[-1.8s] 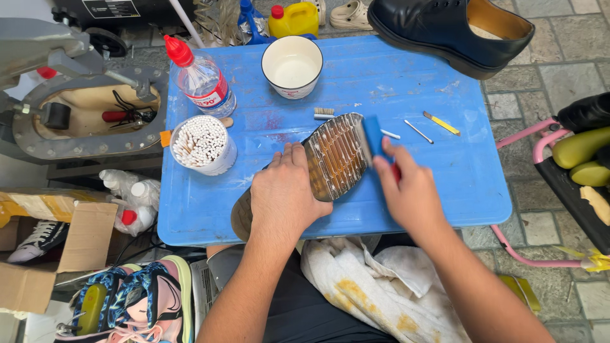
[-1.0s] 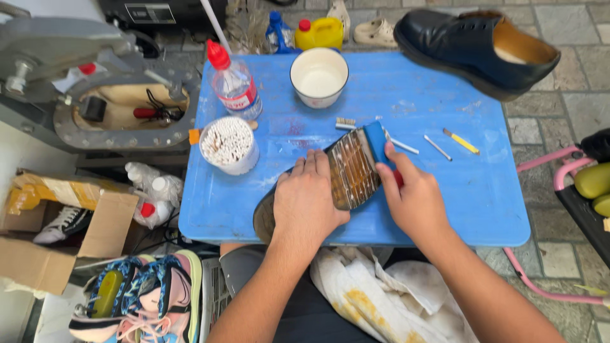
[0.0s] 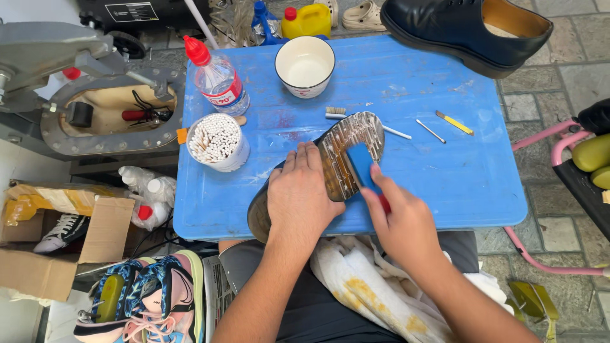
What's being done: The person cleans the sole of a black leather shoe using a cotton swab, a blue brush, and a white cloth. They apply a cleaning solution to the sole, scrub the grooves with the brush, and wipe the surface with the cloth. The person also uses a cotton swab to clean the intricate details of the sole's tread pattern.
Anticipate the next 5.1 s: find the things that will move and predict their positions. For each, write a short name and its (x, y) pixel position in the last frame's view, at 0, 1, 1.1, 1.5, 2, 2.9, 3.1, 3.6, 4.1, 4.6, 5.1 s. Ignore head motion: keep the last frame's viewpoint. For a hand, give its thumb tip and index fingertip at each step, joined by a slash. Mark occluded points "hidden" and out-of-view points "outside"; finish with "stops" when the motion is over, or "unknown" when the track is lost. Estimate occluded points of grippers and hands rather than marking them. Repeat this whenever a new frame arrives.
blue brush with red handle: (371, 182) (358, 199) (359, 202) (354, 189) (351, 164) (355, 182) (349, 159) (354, 153) (355, 156) (358, 165) (360, 176)
right hand: (365, 193)/(373, 169) (353, 213)/(360, 187) (352, 212)/(359, 186) (351, 204)/(359, 178) (348, 180)/(356, 156) (350, 194)/(358, 171) (344, 177)/(353, 152) (349, 167)/(358, 143) (349, 166)/(359, 143) (354, 175)/(363, 150) (355, 185)/(364, 160)

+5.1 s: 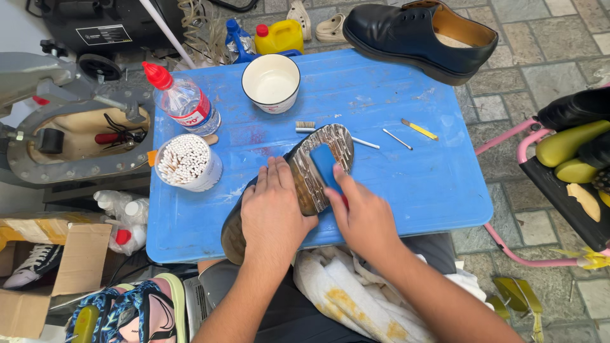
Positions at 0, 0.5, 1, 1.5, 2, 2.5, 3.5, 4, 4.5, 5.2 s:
blue brush with red handle: (333, 183) (333, 195) (331, 210) (330, 213) (337, 172) (343, 142) (349, 183) (352, 140) (324, 183) (354, 160)
right hand: (329, 192)/(336, 167) (328, 206)/(336, 182) (324, 221)/(332, 194) (326, 227)/(333, 199) (333, 183)/(341, 160) (334, 152)/(343, 134) (343, 193)/(350, 170) (345, 149)/(355, 134) (320, 197)/(327, 170) (349, 173)/(361, 151)

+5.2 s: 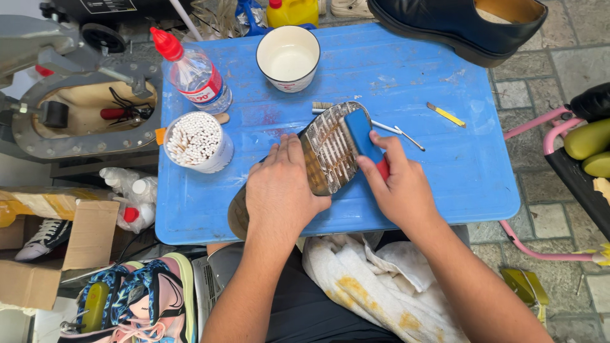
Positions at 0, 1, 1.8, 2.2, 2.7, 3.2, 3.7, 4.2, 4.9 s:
black leather shoe with brown treaded sole: (311, 166) (311, 167) (309, 165) (309, 165) (305, 177) (290, 177) (311, 168) stops
blue brush with red handle: (371, 150) (454, 148) stops
white cloth with yellow stains: (374, 286) (374, 286) (419, 277) (446, 251) (372, 229) (366, 237) (372, 243) (393, 212) (377, 249)
left hand: (323, 197)/(290, 135) (326, 196)/(295, 135) (323, 197)/(295, 136) (322, 202)/(293, 136) (331, 193)/(294, 144) (320, 182)/(298, 141) (322, 201)/(294, 135) (319, 205)/(297, 137) (320, 207)/(296, 138)
right hand: (364, 162)/(377, 140) (462, 166)/(482, 141) (436, 225)/(417, 222) (532, 185)/(490, 173) (335, 149)/(327, 134) (318, 177)/(307, 136) (378, 178)/(362, 159) (425, 82)/(451, 43) (360, 188)/(343, 177)

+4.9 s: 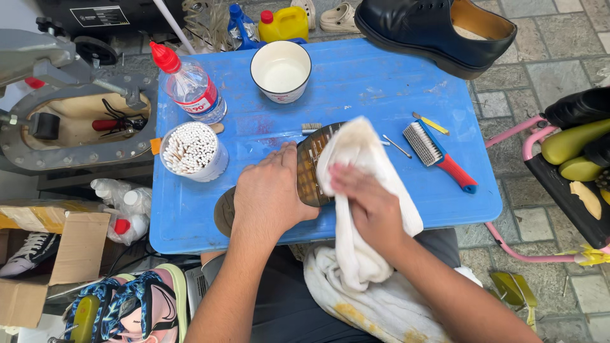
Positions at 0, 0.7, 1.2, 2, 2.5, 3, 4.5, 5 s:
white cloth with yellow stains: (367, 250) (357, 272) (363, 257) (357, 256) (359, 267) (357, 265) (357, 252) (361, 266)
right hand: (351, 191)/(334, 181) (332, 209)/(319, 180) (330, 155)/(332, 120) (317, 159)/(318, 141) (315, 183)/(316, 165) (321, 168)/(317, 156) (322, 137)/(322, 125) (337, 177)/(329, 161)

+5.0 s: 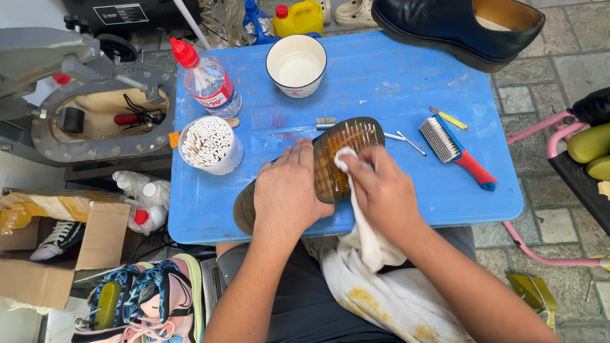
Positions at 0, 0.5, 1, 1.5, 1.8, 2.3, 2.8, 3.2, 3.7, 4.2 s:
black leather shoe with brown treaded sole: (319, 171) (320, 172) (321, 171) (322, 171) (321, 170) (320, 173) (301, 178) stops
white cloth with yellow stains: (376, 267) (385, 269) (385, 251) (384, 251) (384, 256) (390, 244) (390, 249) (387, 251) (388, 257) (385, 257)
left hand: (326, 206)/(304, 141) (327, 204)/(306, 143) (326, 207)/(305, 142) (327, 204)/(306, 140) (326, 205)/(307, 139) (333, 210)/(318, 127) (360, 154)/(359, 145) (358, 161)/(355, 151) (385, 195)/(373, 166) (375, 171)/(377, 157)
right hand: (352, 175)/(345, 158) (363, 180)/(361, 163) (348, 123)/(349, 114) (351, 131)/(350, 121) (360, 154)/(351, 143) (391, 149)/(389, 112) (388, 167)/(390, 154) (394, 182)/(395, 183) (400, 188)/(418, 161) (388, 183)/(392, 171)

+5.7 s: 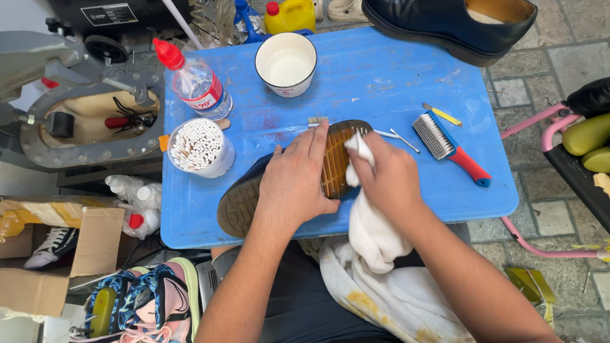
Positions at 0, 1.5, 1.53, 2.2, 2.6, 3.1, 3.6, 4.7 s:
white cloth with yellow stains: (379, 255) (380, 253) (378, 254) (380, 261) (376, 244) (379, 249) (383, 251) (388, 252)
right hand: (351, 152)/(360, 147) (359, 129)/(373, 135) (360, 137)/(374, 143) (366, 153)/(379, 156) (357, 112)/(373, 118) (367, 124)/(380, 130) (370, 134)/(382, 136) (374, 145)/(383, 139)

